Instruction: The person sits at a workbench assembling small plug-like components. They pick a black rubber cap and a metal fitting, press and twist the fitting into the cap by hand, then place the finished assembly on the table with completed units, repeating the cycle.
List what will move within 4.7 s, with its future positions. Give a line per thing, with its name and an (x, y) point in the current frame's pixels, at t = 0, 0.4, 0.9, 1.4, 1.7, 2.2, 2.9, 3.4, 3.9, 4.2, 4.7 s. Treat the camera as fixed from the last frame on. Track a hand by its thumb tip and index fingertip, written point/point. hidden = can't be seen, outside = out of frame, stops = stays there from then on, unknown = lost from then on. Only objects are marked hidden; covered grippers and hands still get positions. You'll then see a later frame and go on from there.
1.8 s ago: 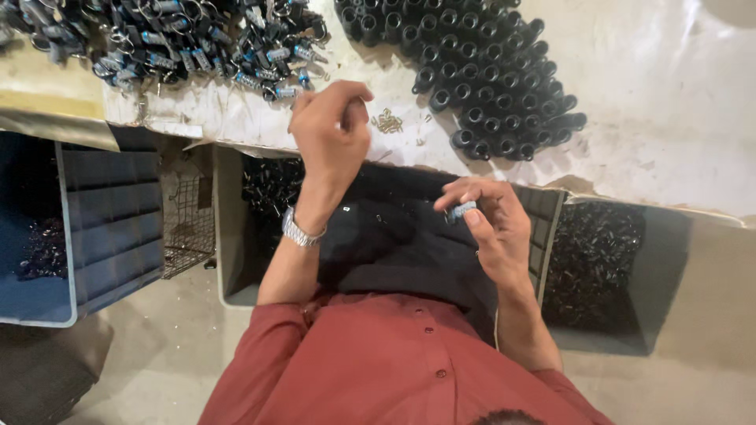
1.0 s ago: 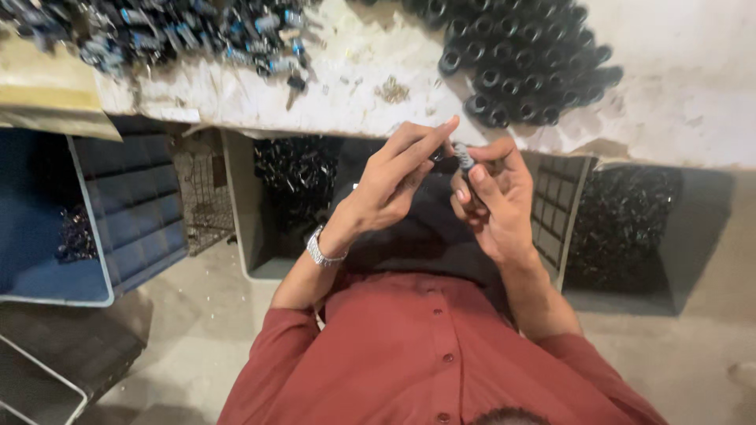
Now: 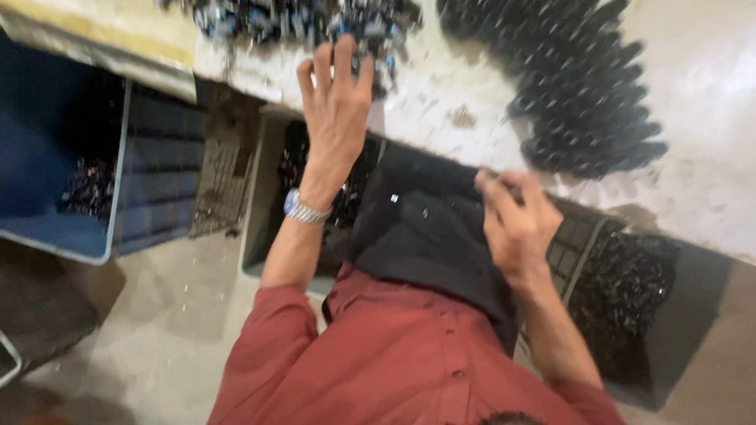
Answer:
grey and blue metal fitting with keys: hidden (395, 131) (481, 198) (496, 214) (537, 223) (504, 208) hidden hidden hidden hidden hidden
black cylindrical cap: (520, 106) (520, 106) (520, 106) (520, 106) (524, 109) (484, 202) hidden hidden hidden hidden hidden
grey and blue metal fitting with keys: hidden (406, 66) (406, 66) (406, 66) (406, 66) (406, 66) (406, 66) (409, 139) (492, 168) (492, 168) (521, 211)
left hand: (358, 81)/(368, 56) (404, 128)/(409, 119) (465, 191)/(475, 199) (484, 215)/(480, 213) (520, 123)/(518, 100) (481, 207)/(488, 187) (379, 158)/(383, 142) (428, 138)/(432, 122) (478, 188)/(475, 167) (471, 196)/(472, 172) (500, 215)/(505, 193)
right hand: (481, 184)/(482, 170) (486, 196)/(492, 189) (494, 197)/(507, 194) (497, 221)/(504, 196) (542, 225)/(540, 212) (514, 222)/(517, 211) (459, 173)/(512, 129) (508, 194)/(507, 191) (496, 170)/(507, 165) (502, 179)/(507, 173) (536, 214)/(530, 210)

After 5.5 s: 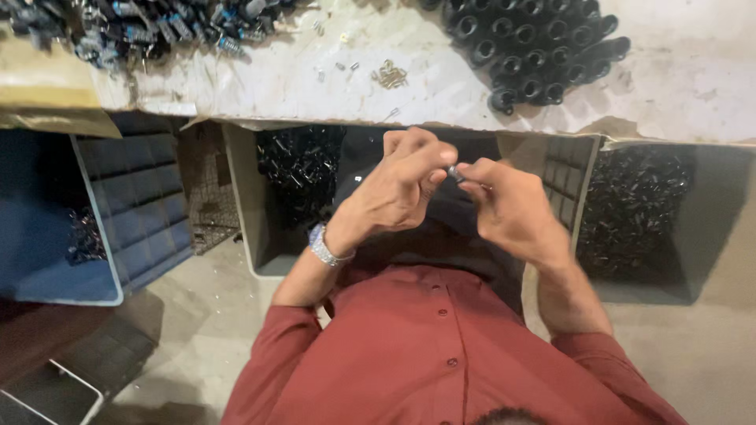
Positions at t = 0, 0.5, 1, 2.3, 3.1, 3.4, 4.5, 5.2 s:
grey and blue metal fitting with keys: hidden hidden outside (411, 89) (548, 156) (541, 152) (287, 161) hidden
black cylindrical cap: hidden hidden hidden hidden hidden (477, 46) (278, 166) hidden
left hand: (442, 172)/(452, 154) (304, 157)/(308, 141) outside (391, 139)/(375, 115) (440, 118)/(435, 113) (476, 67)/(469, 32) (308, 161)/(310, 143) (275, 53)/(275, 34)
right hand: (463, 183)/(461, 171) (388, 142)/(403, 83) (377, 111)/(376, 79) (434, 79)/(445, 75) (567, 155)/(553, 135) (533, 170)/(549, 127) (415, 154)/(437, 101) (437, 147)/(440, 140)

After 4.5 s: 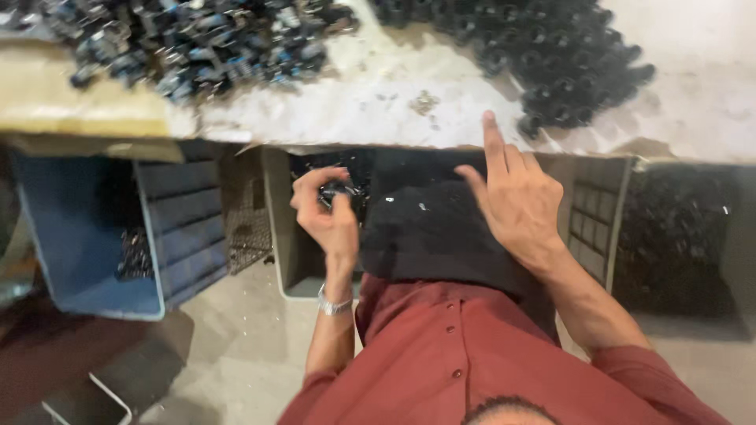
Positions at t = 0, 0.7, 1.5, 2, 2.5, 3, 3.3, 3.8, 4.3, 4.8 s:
grey and blue metal fitting with keys: hidden hidden (451, 162) (473, 181) (565, 196) (494, 182) (472, 190) hidden hidden hidden
black cylindrical cap: (530, 125) (530, 125) (530, 125) (530, 125) (534, 120) (468, 178) (468, 194) hidden hidden hidden
left hand: (355, 188)/(358, 172) (331, 93)/(332, 77) (445, 176)/(436, 165) (460, 205)/(456, 185) (536, 136)/(527, 111) (464, 183)/(464, 141) (458, 201)/(479, 165) (326, 151)/(326, 130) (339, 106)/(329, 97) (349, 103)/(338, 75)
right hand: (457, 181)/(479, 131) (479, 174)/(483, 167) (466, 164)/(472, 159) (481, 185)/(471, 174) (576, 205)/(563, 175) (504, 194)/(517, 181) (477, 212)/(483, 205) (440, 160)/(438, 124) (462, 139)/(456, 123) (470, 156)/(466, 152)

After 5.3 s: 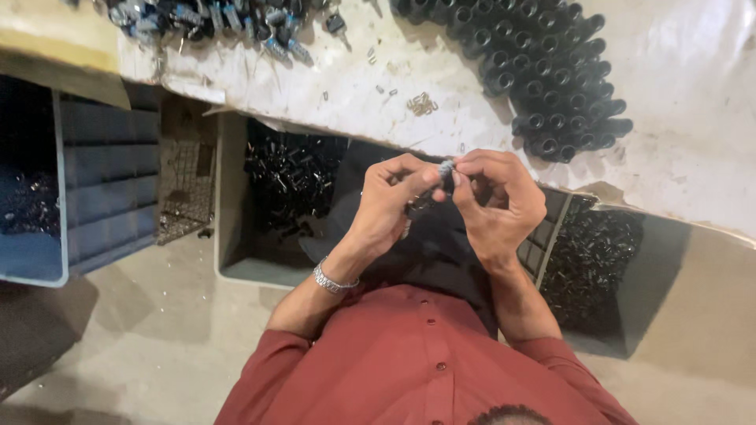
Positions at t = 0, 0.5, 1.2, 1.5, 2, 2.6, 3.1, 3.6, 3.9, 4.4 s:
grey and blue metal fitting with keys: (445, 170) (453, 193) (470, 200) (498, 199) (467, 178) hidden hidden hidden hidden hidden
black cylindrical cap: hidden hidden hidden (355, 38) (426, 141) (416, 201) hidden hidden hidden hidden
grey and blue metal fitting with keys: hidden hidden hidden hidden hidden hidden hidden (342, 72) (429, 161) (439, 182)
left hand: (431, 173)/(438, 171) (440, 203)/(439, 190) (458, 201)/(452, 195) (414, 43)/(406, 23) (418, 142)/(437, 112) (404, 195)/(417, 179) (320, 31)/outside (346, 92)/(341, 68) (415, 160)/(423, 159) (433, 195)/(432, 182)
right hand: (457, 171)/(466, 166) (453, 197)/(459, 172) (471, 199)/(462, 188) (513, 205)/(493, 193) (481, 188)/(475, 170) (412, 216)/(413, 219) (444, 118)/(445, 104) (447, 138)/(442, 124) (448, 169)/(459, 163) (453, 193)/(459, 182)

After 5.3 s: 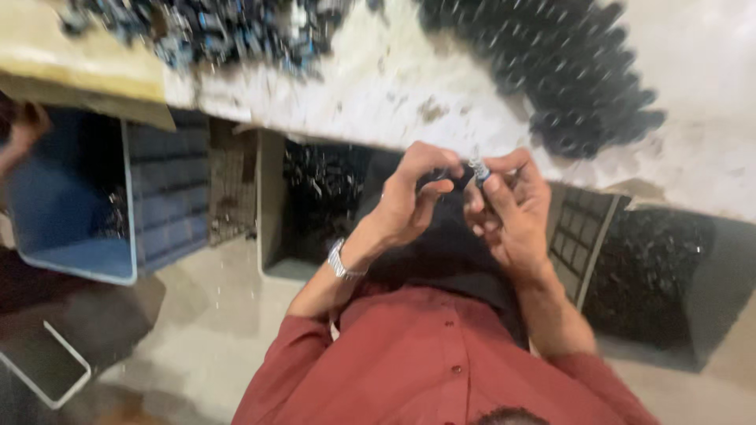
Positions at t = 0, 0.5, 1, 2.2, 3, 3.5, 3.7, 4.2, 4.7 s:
black cylindrical cap: (450, 172) (427, 209) hidden hidden hidden hidden hidden hidden hidden
grey and blue metal fitting with keys: hidden hidden hidden (462, 203) (488, 176) (397, 202) hidden hidden hidden
black cylindrical cap: hidden hidden hidden hidden (456, 167) (381, 196) hidden hidden hidden
left hand: (448, 174)/(439, 152) (411, 194)/(422, 189) (325, 55)/(312, 19) (451, 218)/(448, 200) (437, 176)/(463, 140) (373, 196)/(387, 161) (321, 162)/(336, 143) (323, 101)/(328, 65) (383, 130)/(385, 114)
right hand: (492, 182)/(489, 172) (438, 217)/(444, 194) (473, 174)/(473, 166) (474, 206)/(477, 191) (505, 189)/(503, 180) (431, 203)/(436, 182) (435, 161)/(450, 119) (484, 163)/(482, 154) (458, 172)/(462, 166)

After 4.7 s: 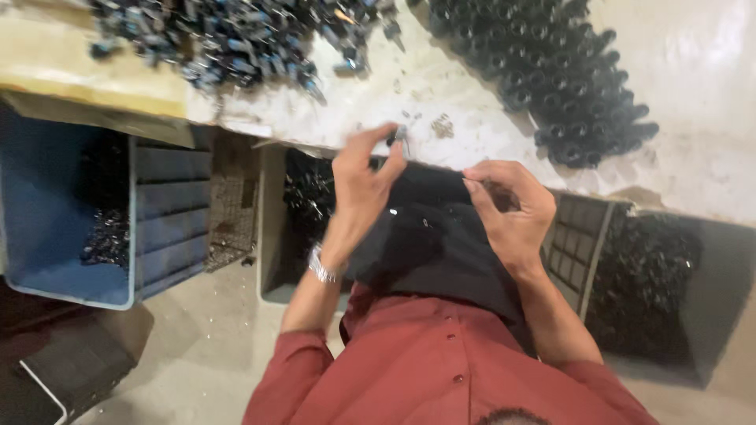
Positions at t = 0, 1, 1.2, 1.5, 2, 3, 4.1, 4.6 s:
grey and blue metal fitting with keys: (398, 135) (478, 191) (479, 203) (515, 185) (483, 192) hidden hidden hidden
black cylindrical cap: hidden hidden hidden outside (460, 187) hidden hidden hidden
grey and blue metal fitting with keys: hidden hidden hidden hidden hidden (349, 99) (467, 205) (525, 184)
left hand: (398, 145)/(399, 130) (468, 201)/(473, 183) (462, 207)/(468, 204) outside (457, 195)/(446, 186) (355, 101)/(349, 89) (458, 214)/(424, 170) (447, 23)/(431, 0)
right hand: (471, 182)/(475, 175) (492, 195)/(498, 187) (487, 207)/(487, 185) (522, 188)/(513, 176) (493, 199)/(495, 188) (489, 162)/(485, 157) (474, 210)/(480, 191) (528, 184)/(511, 175)

